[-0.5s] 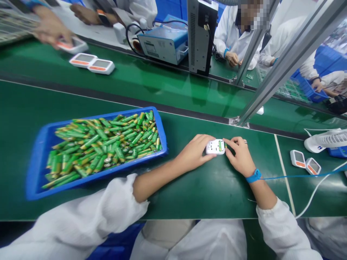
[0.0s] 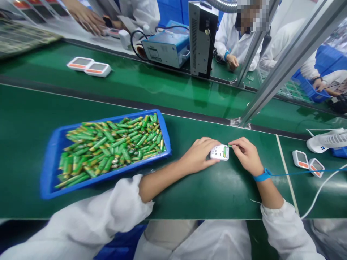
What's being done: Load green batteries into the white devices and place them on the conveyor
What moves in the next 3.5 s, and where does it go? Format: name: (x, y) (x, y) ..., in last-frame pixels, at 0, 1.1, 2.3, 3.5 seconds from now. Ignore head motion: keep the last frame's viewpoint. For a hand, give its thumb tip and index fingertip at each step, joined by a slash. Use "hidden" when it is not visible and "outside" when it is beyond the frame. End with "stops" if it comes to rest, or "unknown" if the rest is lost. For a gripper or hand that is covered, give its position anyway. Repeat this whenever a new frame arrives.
white device: (220, 152) (220, 152) (273, 140) (290, 153)
white device: (265, 111) (265, 111) (265, 111) (227, 110)
left hand: (219, 160)/(221, 147) (220, 161)/(221, 147) (215, 157)/(222, 147) (215, 111)/(213, 100)
right hand: (233, 146)/(228, 145) (233, 162)/(222, 149) (272, 147)/(270, 135) (253, 146)/(248, 143)

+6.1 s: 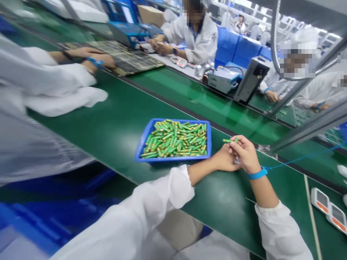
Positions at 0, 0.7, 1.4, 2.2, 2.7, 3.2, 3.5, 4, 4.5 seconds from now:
white device: hidden (243, 161) (243, 160) (245, 164) (246, 164) (247, 166) (248, 166) (252, 162) (256, 168)
green batteries: (230, 141) (248, 162) (250, 164) stops
right hand: (230, 143)/(230, 141) (248, 160)/(245, 162) (250, 167)/(246, 163) (251, 167)/(252, 168) (251, 167)/(252, 166) (252, 164)/(251, 166) (254, 171)/(246, 164) (249, 168)/(258, 153) (248, 168)/(245, 161)

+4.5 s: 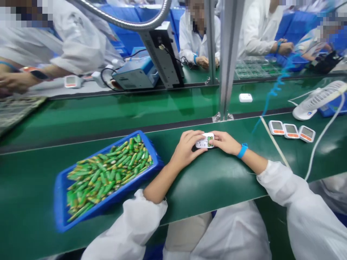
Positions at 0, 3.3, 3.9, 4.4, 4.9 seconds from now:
white device: (246, 97) (216, 144) (211, 141) (200, 143) (201, 138)
green batteries: hidden hidden (118, 164) (211, 135) (211, 137)
left hand: (207, 148)/(205, 137) (211, 152)/(217, 145) (208, 144)/(214, 137) (205, 150)/(206, 136) (205, 149)/(212, 146)
right hand: (207, 143)/(203, 139) (111, 170)/(106, 173) (116, 169)/(116, 167) (212, 138)/(213, 137) (210, 140)/(208, 139)

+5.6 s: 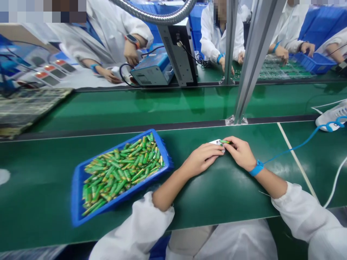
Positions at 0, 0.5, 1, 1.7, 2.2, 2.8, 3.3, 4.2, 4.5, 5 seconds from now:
white device: (217, 144) (212, 149) (212, 149) (212, 148) (216, 152) (215, 152) (214, 152) (221, 153) (222, 153) (278, 138)
green batteries: (225, 142) (217, 153) (220, 152) (220, 150) (226, 148) (223, 147) (222, 149) (226, 150) (226, 148) hidden
left hand: (217, 156)/(224, 155) (216, 154)/(217, 144) (217, 154)/(216, 144) (218, 154)/(216, 143) (219, 157)/(218, 146) (220, 159)/(220, 146) (220, 158)/(220, 146) (221, 160)/(220, 141) (220, 160)/(221, 141) (219, 153)/(219, 135)
right hand: (224, 144)/(221, 143) (221, 154)/(214, 153) (224, 152)/(216, 152) (222, 153)/(215, 150) (227, 150)/(223, 147) (226, 145)/(222, 144) (233, 154)/(218, 145) (222, 155)/(220, 150) (221, 155)/(220, 149) (275, 142)/(276, 133)

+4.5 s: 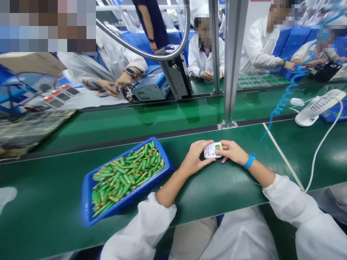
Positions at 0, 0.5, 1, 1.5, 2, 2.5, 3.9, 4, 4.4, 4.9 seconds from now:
white device: (213, 150) (259, 133) (298, 140) (293, 137) stops
white device: (297, 102) (297, 102) (297, 102) (297, 102) (273, 104) (255, 106) hidden hidden hidden hidden
green batteries: hidden hidden hidden hidden hidden hidden hidden hidden (124, 165) (174, 150)
left hand: (214, 158)/(213, 142) (212, 153)/(211, 137) (213, 154)/(214, 140) (209, 150)/(212, 143) (206, 147)/(209, 144) (203, 152)/(212, 148) unknown
right hand: (213, 154)/(214, 150) (260, 139)/(261, 131) (277, 139)/(275, 127) (252, 111)/(249, 107) unknown

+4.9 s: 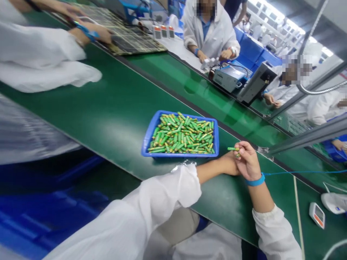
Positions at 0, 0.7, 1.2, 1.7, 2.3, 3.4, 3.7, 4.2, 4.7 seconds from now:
white device: hidden (246, 162) (247, 163) (247, 163) (247, 163) (249, 163) (249, 164) (248, 169) (248, 168)
green batteries: (234, 149) (252, 167) (252, 167) (252, 165) (252, 166) (253, 172) (258, 169) (255, 171) (251, 170)
right hand: (238, 150)/(239, 145) (254, 167)/(253, 168) (254, 166)/(252, 165) (255, 163)/(251, 162) (250, 166)/(250, 163) (257, 168)/(252, 162) (257, 171)/(253, 164) (259, 168)/(255, 166) (255, 174)/(248, 166)

